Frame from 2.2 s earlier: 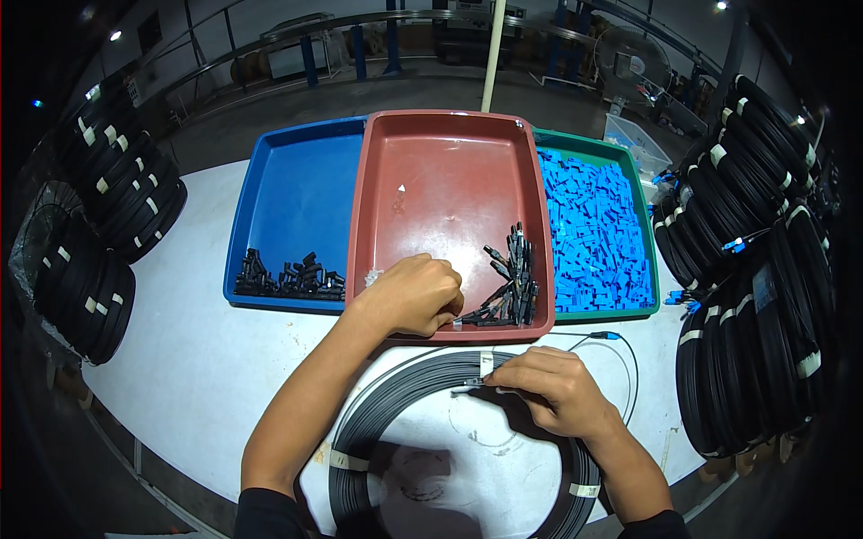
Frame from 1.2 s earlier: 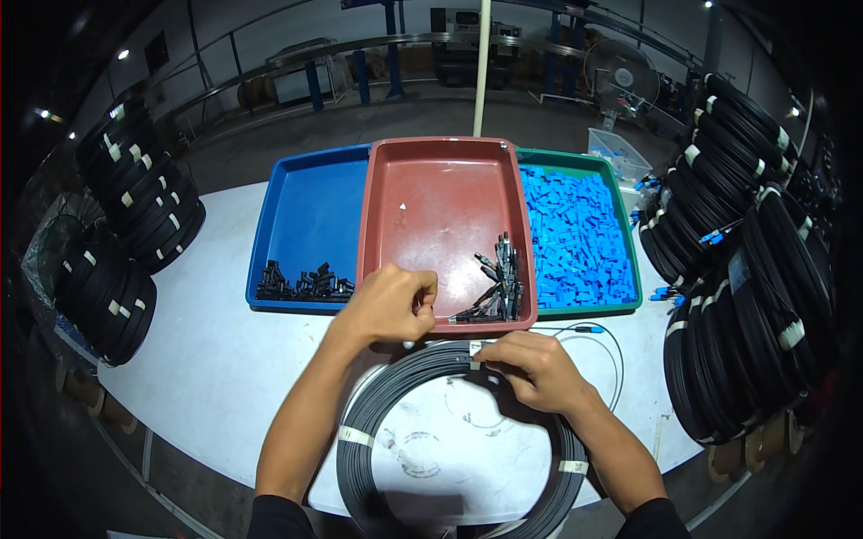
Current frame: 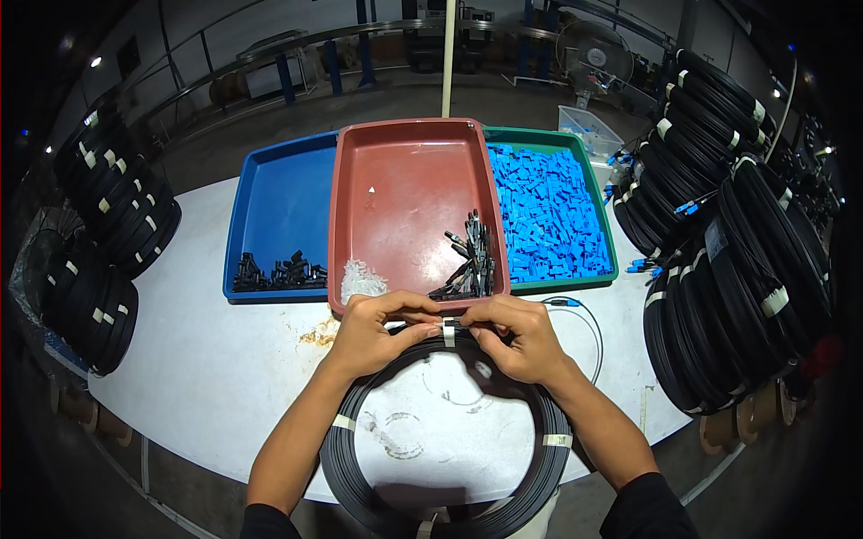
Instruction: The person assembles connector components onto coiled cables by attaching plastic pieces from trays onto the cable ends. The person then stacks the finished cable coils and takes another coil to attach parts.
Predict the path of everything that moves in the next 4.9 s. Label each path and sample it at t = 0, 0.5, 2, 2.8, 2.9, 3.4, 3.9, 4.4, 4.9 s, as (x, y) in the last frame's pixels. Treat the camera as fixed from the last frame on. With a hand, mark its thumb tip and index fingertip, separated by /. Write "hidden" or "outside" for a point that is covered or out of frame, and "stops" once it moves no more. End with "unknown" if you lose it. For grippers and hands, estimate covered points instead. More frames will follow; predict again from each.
coiled black cable with connector end: (456, 327) (455, 328) (452, 344) (451, 344) (451, 345) (451, 345) (451, 345) (467, 299) (506, 268)
small translucent white cap: (442, 323) (439, 324) (433, 348) (432, 349) (432, 349) (432, 350) (432, 349) hidden hidden
left hand: (435, 329)/(434, 309) (431, 332)/(431, 318) (414, 340)/(435, 338) (414, 340)/(435, 340) (417, 342)/(435, 341) (413, 341)/(435, 341) (416, 341)/(434, 339) (416, 320)/(417, 300) (477, 253)/(479, 241)
right hand: (478, 331)/(469, 321) (479, 338)/(464, 325) (468, 350)/(464, 335) (466, 352)/(464, 338) (464, 353)/(462, 338) (464, 352)/(462, 339) (464, 351)/(461, 339) (482, 305)/(483, 295) (515, 278)/(518, 271)

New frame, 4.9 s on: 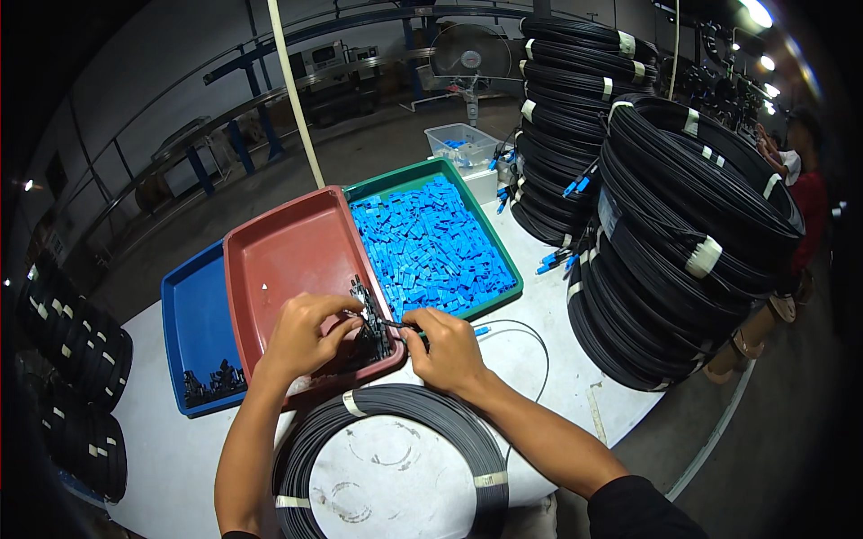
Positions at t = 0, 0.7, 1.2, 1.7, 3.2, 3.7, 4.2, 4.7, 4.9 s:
coiled black cable with connector end: (396, 325) (400, 341) (403, 336) (411, 330) (393, 346) (359, 392) (358, 397) stops
blue plastic connector housing: hidden hidden hidden hidden (339, 313) (333, 392) (331, 399) hidden hidden
left hand: (360, 322)/(359, 310) (429, 280)/(442, 267) (436, 274)/(451, 264) (445, 279)/(447, 271) (348, 316)/(340, 308) (343, 399)/(341, 382) (345, 403)/(343, 391) (349, 407)/(347, 393) (351, 409)/(348, 397)
right hand: (408, 331)/(410, 323) (405, 345)/(406, 336) (412, 341)/(412, 332) (417, 336)/(418, 328) (399, 349)/(398, 338) (372, 398)/(362, 384) (381, 412)/(357, 393) stops

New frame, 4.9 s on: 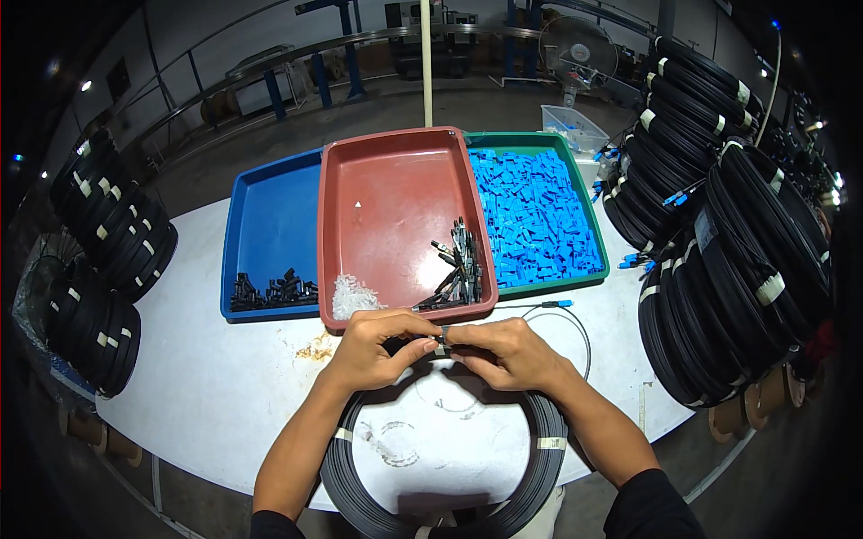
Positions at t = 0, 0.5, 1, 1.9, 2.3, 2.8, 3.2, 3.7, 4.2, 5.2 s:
blue plastic connector housing: hidden hidden hidden (418, 322) (418, 327) (418, 328) (418, 330) (419, 335) (432, 336) (433, 337)
left hand: (434, 345)/(435, 333) (430, 343)/(431, 331) (426, 338)/(427, 325) (422, 330)/(413, 300) (424, 337)/(409, 291) (423, 340)/(411, 298) (424, 341)/(413, 303) (424, 343)/(417, 315) (436, 344)/(431, 319) (433, 344)/(428, 322)
right hand: (464, 362)/(441, 335) (466, 362)/(442, 333) (460, 342)/(456, 322) (465, 332)/(469, 320) stops

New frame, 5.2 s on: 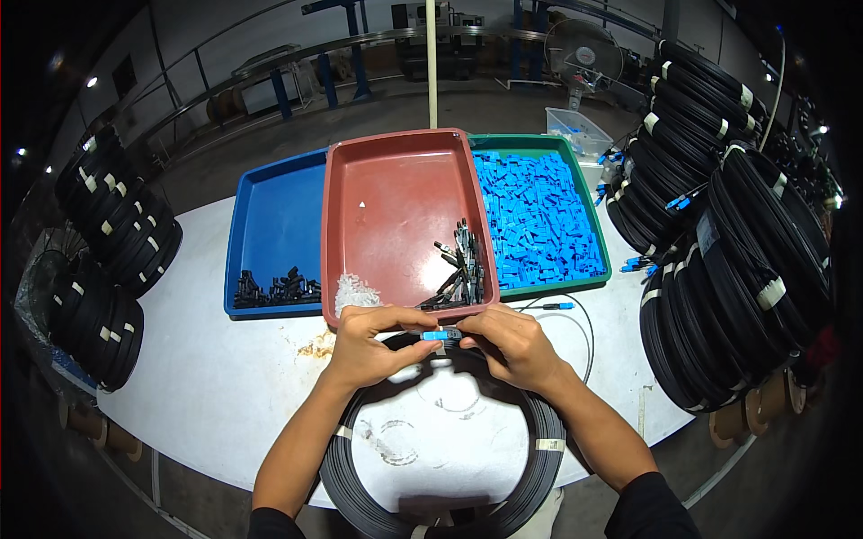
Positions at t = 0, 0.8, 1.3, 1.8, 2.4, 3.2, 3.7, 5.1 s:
left hand: (434, 343)/(430, 321) (438, 356)/(448, 310) (447, 356)/(456, 310) (442, 352)/(441, 335) (443, 349)/(447, 338) (441, 360)/(455, 348) (445, 347)/(446, 334) (444, 352)/(449, 343)
right hand: (462, 344)/(465, 328) (462, 350)/(463, 340) (460, 351)/(462, 341) (461, 348)/(460, 337) (458, 349)/(459, 335) (462, 355)/(468, 346) stops

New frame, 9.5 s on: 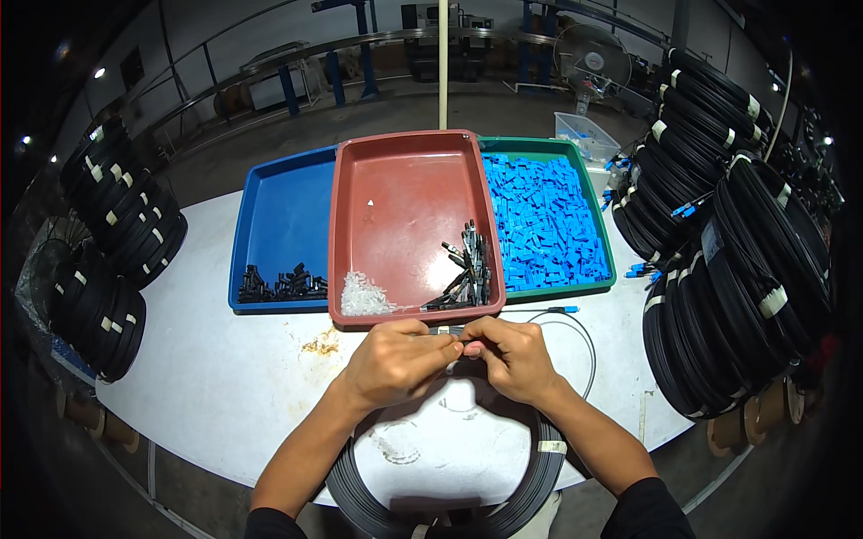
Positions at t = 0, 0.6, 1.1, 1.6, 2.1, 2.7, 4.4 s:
left hand: (450, 358)/(460, 346) (455, 354)/(458, 339) (449, 354)/(450, 347) (452, 354)/(453, 342) (452, 356)/(455, 338) (453, 356)/(457, 347) (448, 349)/(425, 265)

